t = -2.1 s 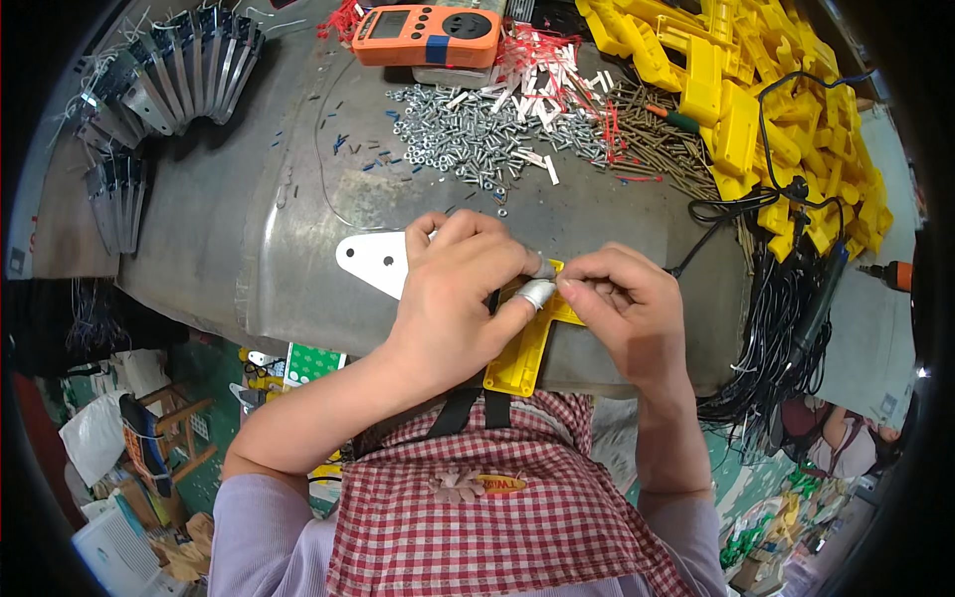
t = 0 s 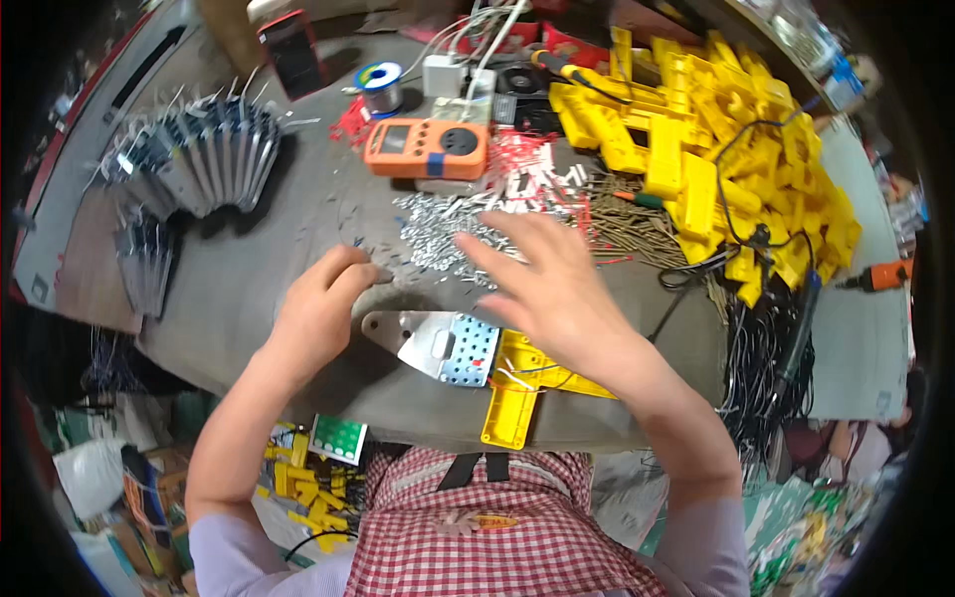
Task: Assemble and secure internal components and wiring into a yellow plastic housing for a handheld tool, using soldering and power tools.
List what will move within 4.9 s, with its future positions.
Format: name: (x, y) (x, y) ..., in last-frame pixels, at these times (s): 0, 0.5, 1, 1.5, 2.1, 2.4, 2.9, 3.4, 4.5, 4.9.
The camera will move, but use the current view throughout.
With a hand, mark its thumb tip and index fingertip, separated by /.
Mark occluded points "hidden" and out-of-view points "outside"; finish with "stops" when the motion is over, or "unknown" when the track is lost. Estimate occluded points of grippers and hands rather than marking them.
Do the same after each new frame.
black and yellow soldering iron: (564, 69) (564, 69) (686, 206) (595, 260) (587, 257) (587, 258) (597, 255) (624, 265) (606, 272) (673, 171)
left hand: (355, 299)/(376, 273) (450, 305)/(470, 278) (503, 359)/(499, 337) (473, 356)/(501, 338) (485, 359)/(503, 340) (489, 361)/(503, 342) (478, 347)/(483, 329) (498, 383)/(507, 364) (496, 392)/(507, 373) (427, 330)/(432, 302)
right hand: (505, 288)/(497, 255) (530, 108)/(551, 88) (723, 157)/(699, 154) (608, 208)/(594, 227) (599, 207)/(584, 227) (601, 204)/(586, 221) (612, 208)/(599, 233) (640, 216)/(625, 237) (625, 222)/(612, 242) (688, 170)/(681, 167)

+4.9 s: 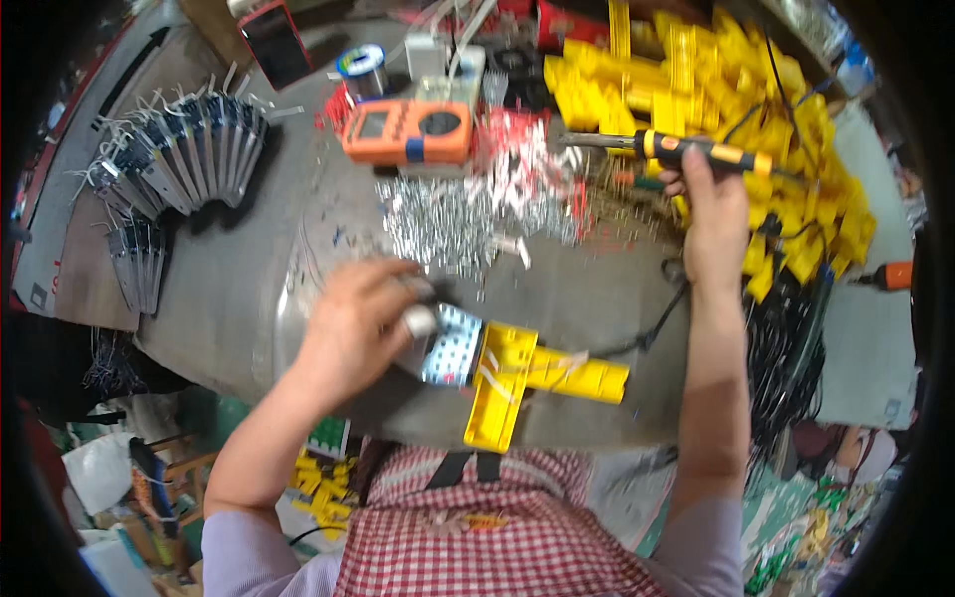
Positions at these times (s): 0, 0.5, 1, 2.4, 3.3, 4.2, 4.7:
yellow tool housing with metal heating plate: (480, 355) (480, 355) (491, 369) (494, 376) stops
black and yellow soldering iron: (675, 149) (582, 46) hidden hidden hidden hidden hidden
black power cord: (675, 291) (675, 291) (709, 283) (691, 273) stops
left hand: (411, 322)/(415, 293) (429, 406)/(436, 316) (534, 390)/(547, 341) (491, 359)/(501, 313) (489, 354)/(495, 311) (493, 353)/(497, 308) (493, 368)/(503, 324)
right hand: (691, 148)/(683, 145) (552, 120)/(551, 124) (613, 371)/(608, 358) (534, 362)/(528, 347) (520, 360)/(521, 344) (536, 353)/(536, 336) (527, 355)/(528, 345)

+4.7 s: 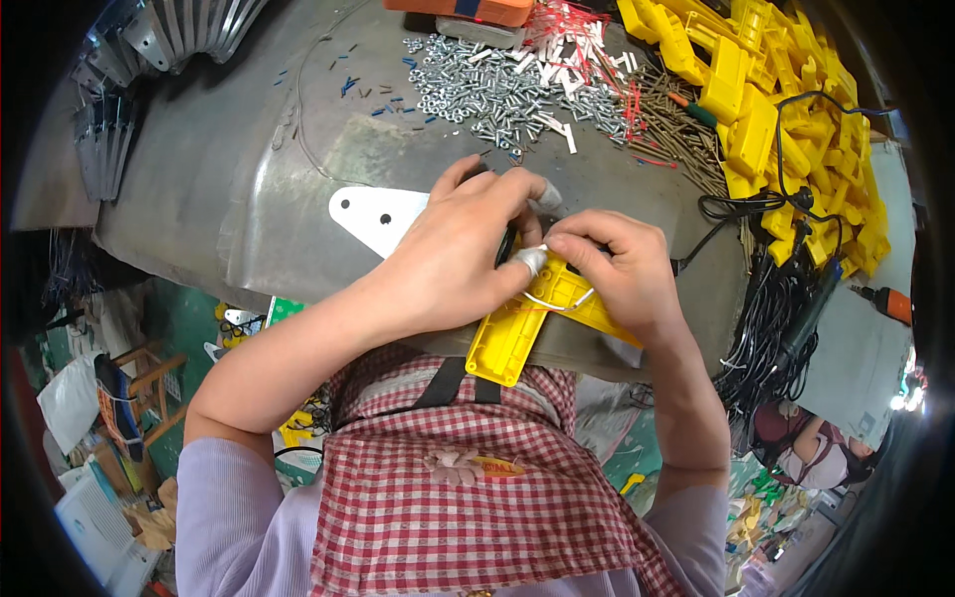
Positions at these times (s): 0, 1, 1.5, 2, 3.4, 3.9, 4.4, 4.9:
yellow tool housing with metal heating plate: (510, 272) (520, 273) (534, 265) (537, 269) (558, 280) (569, 282) (547, 267) (543, 265)
green and orange screwdriver: (688, 106) (688, 106) (688, 106) (688, 106) (688, 94) (746, 259) (763, 305) hidden
left hand: (516, 259)/(537, 208) (520, 307)/(513, 290) (517, 337)/(528, 318) (517, 324)/(524, 319) (518, 291)/(555, 265) (543, 296)/(566, 273) (512, 340)/(546, 315) (520, 345)/(553, 316)
right hand: (556, 250)/(557, 239) (586, 280)/(587, 270) (576, 271)/(588, 263) (562, 286)/(558, 265) (686, 91)/(701, 91) (760, 265)/(772, 236) (809, 335)/(782, 322) (774, 308)/(696, 342)

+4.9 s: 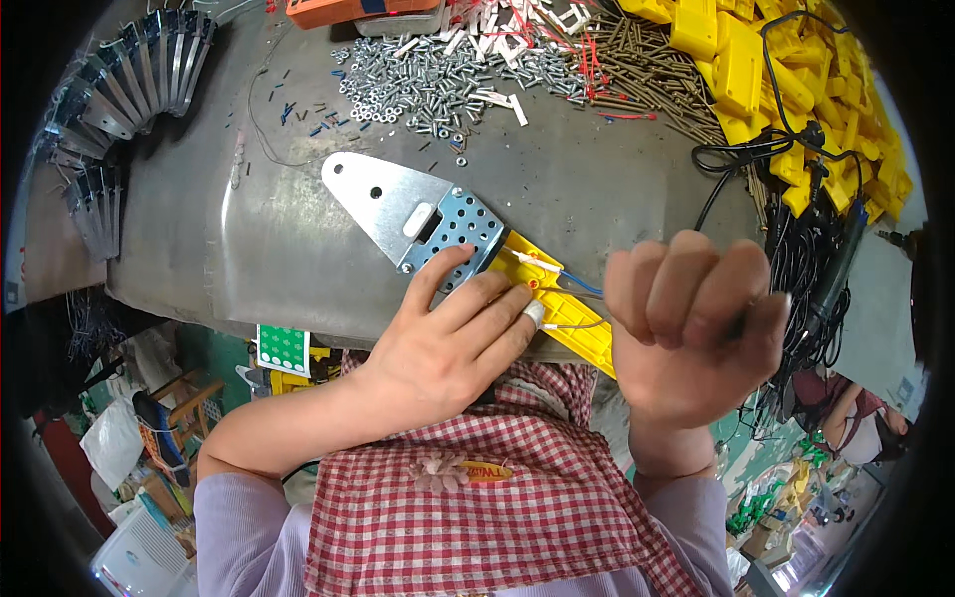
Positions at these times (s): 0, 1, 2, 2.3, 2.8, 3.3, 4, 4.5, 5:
yellow tool housing with metal heating plate: (492, 260) (482, 249) (456, 241) (448, 230) (452, 224) (439, 226) (456, 223) stops
yellow T-shaped housing cover: hidden hidden hidden hidden hidden hidden (755, 64) (664, 145) (752, 239)
black power cord: (728, 160) (728, 160) (725, 210) (724, 199) (715, 201) (730, 160) stops
left hand: (499, 343)/(531, 309) (494, 130)/(401, 115) (497, 290)/(536, 199) (496, 288)/(540, 254) (492, 326)/(514, 275) (459, 340)/(469, 291) (474, 346)/(490, 284) (489, 343)/(493, 295) (484, 356)/(497, 287)
right hand: (776, 289)/(677, 336) (613, 296)/(560, 337) (642, 289)/(645, 263) (645, 264)/(641, 236) (542, 257)/(538, 230) (545, 213)/(514, 185) (761, 55)/(766, 34) (658, 153)/(583, 144) (717, 233)/(688, 176)

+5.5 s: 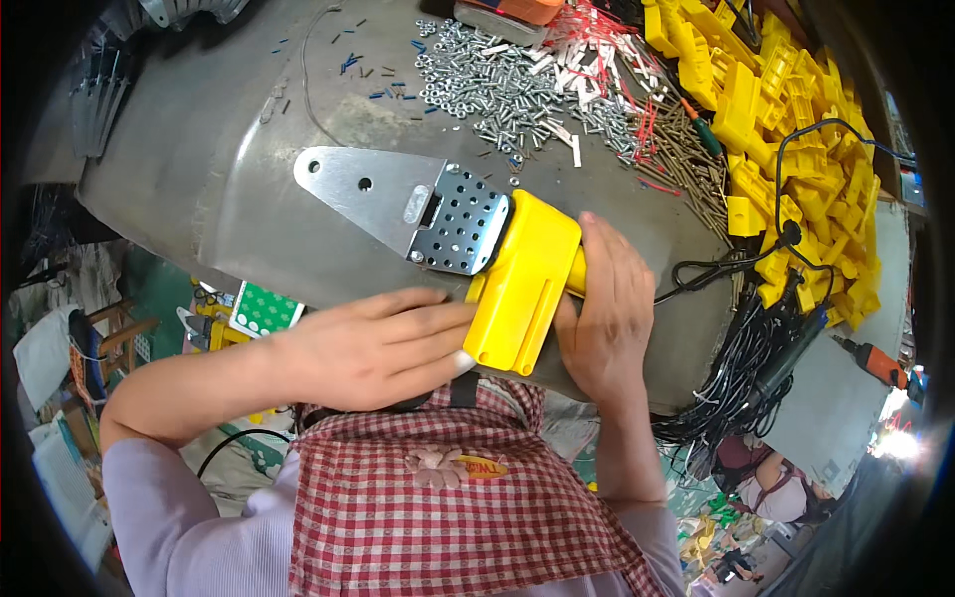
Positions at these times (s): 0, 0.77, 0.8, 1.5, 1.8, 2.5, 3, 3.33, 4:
yellow tool housing with metal heating plate: (495, 236) (473, 255) (474, 253) (456, 253) (456, 253) (456, 253) (462, 257) (462, 253) (449, 252)
yellow T-shaped housing cover: (537, 272) (528, 278) (527, 277) (508, 274) (508, 274) (508, 274) (503, 279) (509, 275) (499, 276)
left hand: (416, 375)/(450, 335) (534, 293)/(544, 222) (538, 294)/(547, 226) (462, 150)/(492, 130) (461, 131)/(476, 104) (432, 378)/(448, 365) (479, 298)/(488, 187) (491, 274)/(521, 192) (478, 144)/(515, 131)
right hand: (561, 286)/(588, 218) (612, 191)/(628, 178) (627, 165)/(640, 156) (623, 144)/(622, 126) (600, 131)/(596, 123) (512, 382)/(511, 362) (528, 247)/(532, 239) (570, 174)/(564, 154) (612, 313)/(624, 304)

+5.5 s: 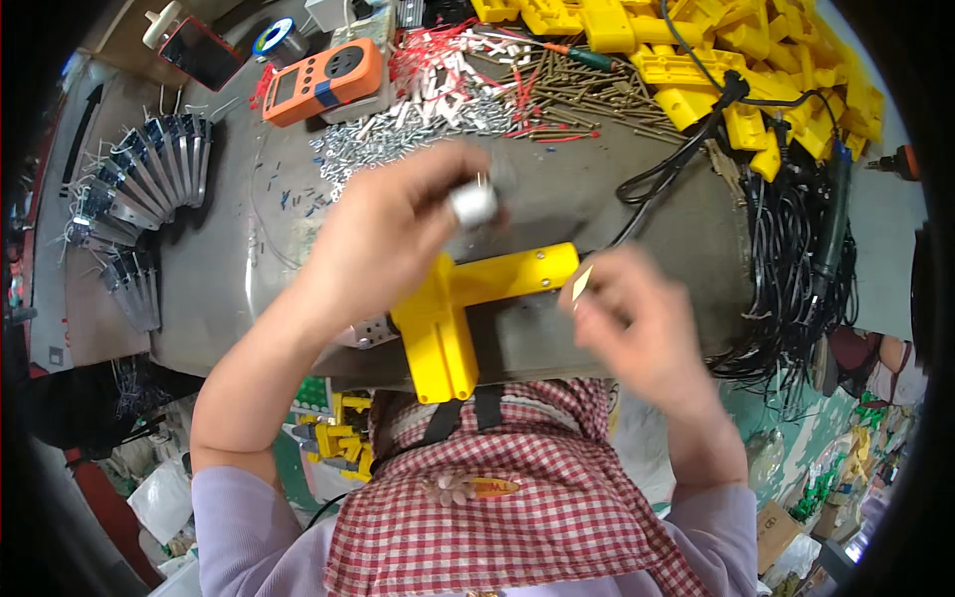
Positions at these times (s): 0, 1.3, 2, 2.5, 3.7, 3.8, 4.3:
yellow tool housing with metal heating plate: (400, 301) (430, 331) (460, 306) (429, 294) (439, 290) (441, 289) (474, 251)
yellow T-shaped housing cover: (448, 303) (439, 326) (462, 310) (483, 310) (493, 312) (495, 310) (527, 269)
dark green electric screwdriver: (833, 216) (833, 216) (773, 153) (789, 278) (691, 325) (701, 323) (579, 518)
left hand: (484, 204)/(495, 185) (416, 282)/(436, 248) (483, 270)/(513, 229) (556, 319)/(567, 266) (547, 313)/(567, 266) (549, 314)/(570, 272) (582, 270)/(586, 222)
right hand: (573, 303)/(577, 280) (508, 317)/(513, 286) (734, 172)/(766, 132) (788, 302)/(743, 219) (644, 422)/(664, 175) (645, 423)/(666, 180) (555, 503)/(615, 305)

